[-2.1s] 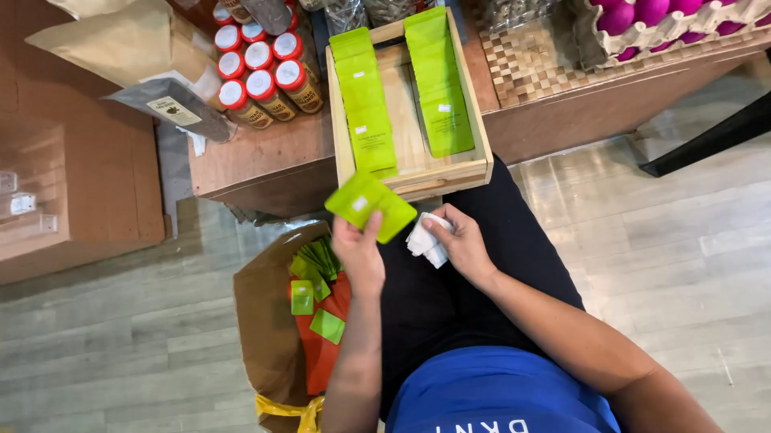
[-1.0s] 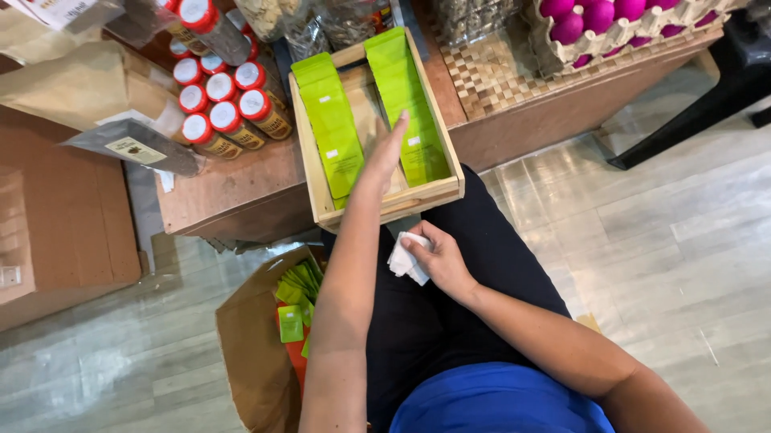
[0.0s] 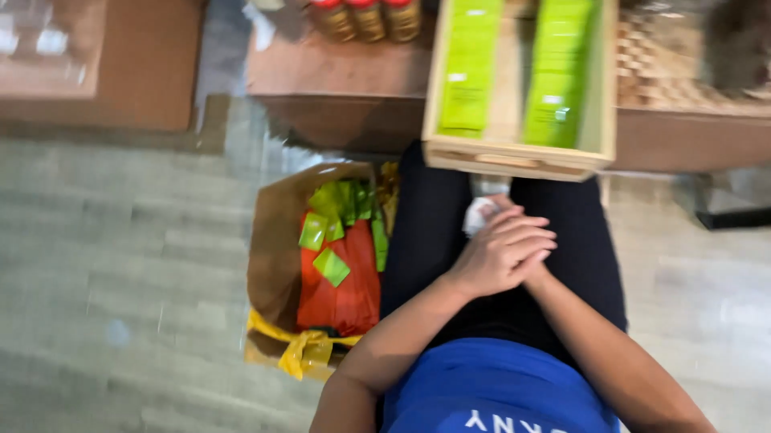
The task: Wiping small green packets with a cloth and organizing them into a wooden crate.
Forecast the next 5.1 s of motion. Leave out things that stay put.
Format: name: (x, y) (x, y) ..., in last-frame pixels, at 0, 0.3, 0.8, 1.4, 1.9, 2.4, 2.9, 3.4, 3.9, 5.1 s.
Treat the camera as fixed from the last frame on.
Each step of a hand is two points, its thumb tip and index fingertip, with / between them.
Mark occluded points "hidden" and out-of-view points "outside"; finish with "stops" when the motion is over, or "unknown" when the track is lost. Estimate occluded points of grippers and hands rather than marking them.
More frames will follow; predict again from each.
white cloth: (478, 215) (463, 219) (400, 252) (390, 246) (388, 245) (387, 242) (385, 240) (399, 243) (491, 263) (492, 265)
green packet: (379, 241) (379, 241) (379, 241) (379, 241) (382, 230) (381, 231) (371, 225) (347, 171) (480, 210) (473, 212)
left hand: (547, 253)/(556, 244) (498, 230)/(513, 226) (332, 225)/(321, 226) (377, 243)/(372, 240) (383, 245)/(373, 239) (381, 245)/(376, 236) (369, 227)/(362, 232) (347, 187)/(327, 171) (436, 227)/(462, 207) (450, 222)/(453, 200)
right hand: (485, 245)/(486, 237) (468, 242)/(465, 228) (403, 243)/(399, 239) (394, 242)/(392, 241) (390, 241)/(389, 240) (388, 238)/(386, 237) (388, 236)/(384, 235) (402, 236)/(396, 232) (473, 246)/(486, 200) (471, 260)/(514, 172)

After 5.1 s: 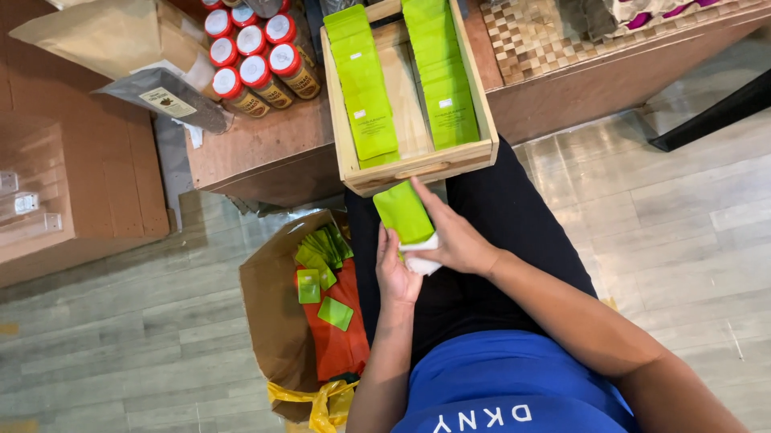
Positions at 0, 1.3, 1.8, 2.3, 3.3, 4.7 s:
white cloth: (422, 255) (448, 277) (451, 229) (424, 243) (430, 222) (438, 222)
green packet: (404, 214) (432, 234) (434, 235) (433, 232) (436, 240) (439, 239)
left hand: (390, 230)/(389, 209) (420, 236)/(418, 209) (422, 233)/(424, 209) (376, 227)/(424, 204) (414, 229)/(428, 212) (430, 235)/(431, 215)
right hand: (405, 257)/(408, 170) (445, 277)/(434, 271) (440, 221)/(453, 179) (414, 254)/(426, 190) (421, 223)/(432, 196) (425, 221)/(446, 208)

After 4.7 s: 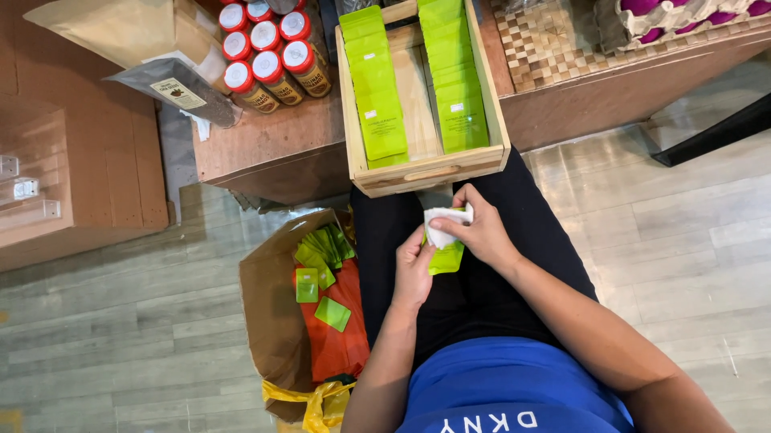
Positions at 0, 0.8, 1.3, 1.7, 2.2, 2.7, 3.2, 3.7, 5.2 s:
white cloth: (445, 225) (437, 252) (442, 234) (459, 221) (455, 214) (438, 130) (412, 146) (407, 155) (438, 160)
green packet: (445, 242) (417, 232) (415, 229) (432, 204) (424, 195) (410, 90) (383, 143) stops
left hand: (436, 237)/(438, 217) (405, 224)/(402, 200) (403, 225)/(400, 208) (428, 224)/(433, 219) (399, 228)/(409, 218) (412, 226)/(417, 231) (390, 227)/(419, 230) (319, 223)/(323, 223) (364, 276)/(365, 275)
right hand: (432, 223)/(453, 211) (422, 254)/(422, 198) (434, 227)/(433, 227) (445, 214)/(444, 201) (437, 216)/(438, 211) (424, 129)/(433, 105) (420, 151)/(402, 134) (402, 148)/(410, 141) (434, 148)/(439, 148)

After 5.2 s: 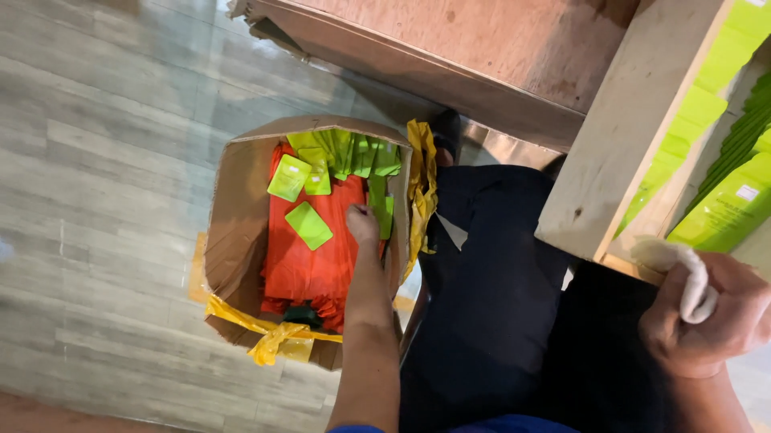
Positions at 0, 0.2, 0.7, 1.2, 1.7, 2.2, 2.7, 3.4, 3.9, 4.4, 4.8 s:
white cloth: (682, 277) (690, 269) (595, 426) (604, 414) (606, 358) (662, 363) outside (629, 325) (603, 386) (634, 362) outside
green packet: (378, 198) (371, 195) (530, 324) (656, 381) (668, 407) (654, 397) (655, 381) (653, 410) (677, 394) (727, 421) outside
left hand: (365, 207)/(367, 208) (359, 207)/(353, 204) (470, 315)/(451, 263) (567, 320)/(578, 282) (583, 333)/(603, 316) (582, 333)/(593, 297) (564, 314)/(568, 276) (586, 352)/(605, 314) (561, 317)/(585, 282) (599, 347)/(579, 284) (578, 359)/(580, 292)
right hand: (694, 258)/(702, 265) (714, 264)/(721, 270) (610, 420)/(609, 400) (595, 404)/(726, 360) (605, 351)/(666, 324) (675, 360)/(694, 333) (627, 431)/(759, 373) (632, 331)/(633, 340) (594, 394)/(682, 325) (639, 357)/(666, 356) outside

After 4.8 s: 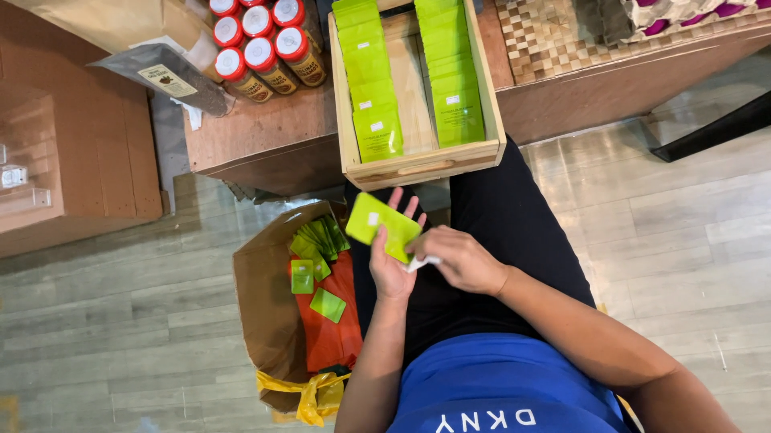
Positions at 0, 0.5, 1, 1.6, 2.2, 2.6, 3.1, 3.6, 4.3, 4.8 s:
white cloth: (422, 262) (429, 232) (429, 220) (434, 207) (450, 220) (450, 211) (432, 225) (460, 200) (431, 239) (462, 199)
green packet: (383, 226) (408, 223) (437, 239) (420, 231) (420, 231) (423, 231) (434, 229) (436, 232) (393, 218) (413, 103)
left hand: (382, 226)/(378, 195) (395, 216)/(406, 189) (400, 217)/(439, 202) (392, 212)/(409, 187) (404, 213)/(420, 191) (401, 213)/(420, 195) (402, 218)/(435, 205) (442, 227)/(450, 221) (383, 211)/(402, 198) (396, 95)/(401, 86)
right hand: (422, 252)/(415, 262) (418, 230)/(430, 211) (415, 231)/(436, 192) (425, 215)/(429, 177) (424, 229)/(424, 203) (429, 216)/(427, 212) (420, 239)/(441, 194) (448, 194)/(446, 199) (412, 243)/(413, 192) (450, 196)/(447, 202)

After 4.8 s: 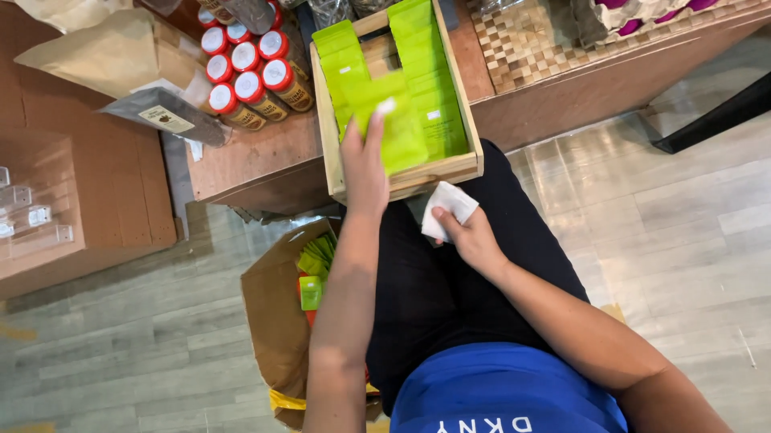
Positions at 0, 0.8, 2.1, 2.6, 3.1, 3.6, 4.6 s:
white cloth: (447, 210) (452, 218) (356, 278) (355, 273) (378, 271) (350, 269) (426, 248)
green packet: (388, 123) (442, 97) stops
green packet: (336, 320) (336, 320) (336, 320) (335, 313) (327, 321) (302, 270) (464, 213)
left hand: (371, 117)/(375, 107) (354, 116)/(375, 97) (344, 329)/(351, 326) (342, 318)/(349, 317) (334, 332)/(335, 333) (297, 295)/(293, 291) (428, 249)/(431, 227)
right hand: (435, 208)/(433, 215) (445, 226)/(434, 220) (351, 278)/(353, 275) (347, 275)/(355, 266) (372, 267)/(371, 258) (344, 264)/(342, 263) (427, 249)/(411, 214)

